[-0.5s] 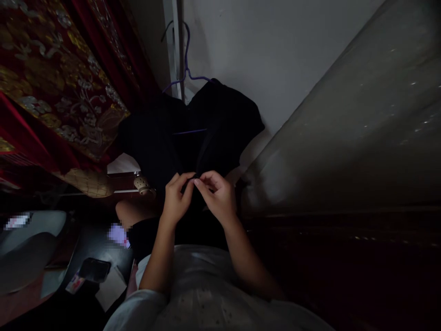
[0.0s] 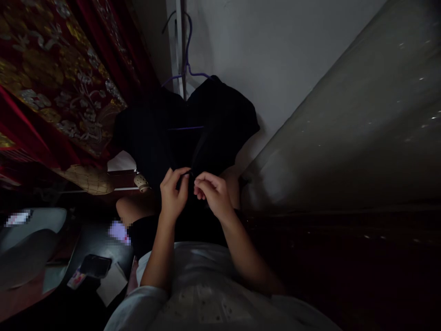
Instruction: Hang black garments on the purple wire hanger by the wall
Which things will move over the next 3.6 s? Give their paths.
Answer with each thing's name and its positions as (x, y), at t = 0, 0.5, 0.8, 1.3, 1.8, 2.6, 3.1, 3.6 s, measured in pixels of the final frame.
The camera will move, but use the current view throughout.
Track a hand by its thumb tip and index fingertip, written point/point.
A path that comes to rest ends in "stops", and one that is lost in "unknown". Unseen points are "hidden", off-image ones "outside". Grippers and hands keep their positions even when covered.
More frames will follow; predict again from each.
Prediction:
left hand: (188, 175)/(193, 172) (193, 177)/(197, 175) (192, 175)/(195, 177) (191, 178)/(194, 180) (189, 179)/(192, 181) (193, 176)/(197, 176) (197, 181)/(187, 167) (200, 182)/(200, 184)
right hand: (194, 180)/(195, 187) (198, 175)/(197, 183) (195, 178)/(197, 184) (195, 181)/(195, 179) (195, 174)/(196, 178) (197, 180)/(200, 186) (201, 180)/(201, 185) (206, 172)/(208, 178)

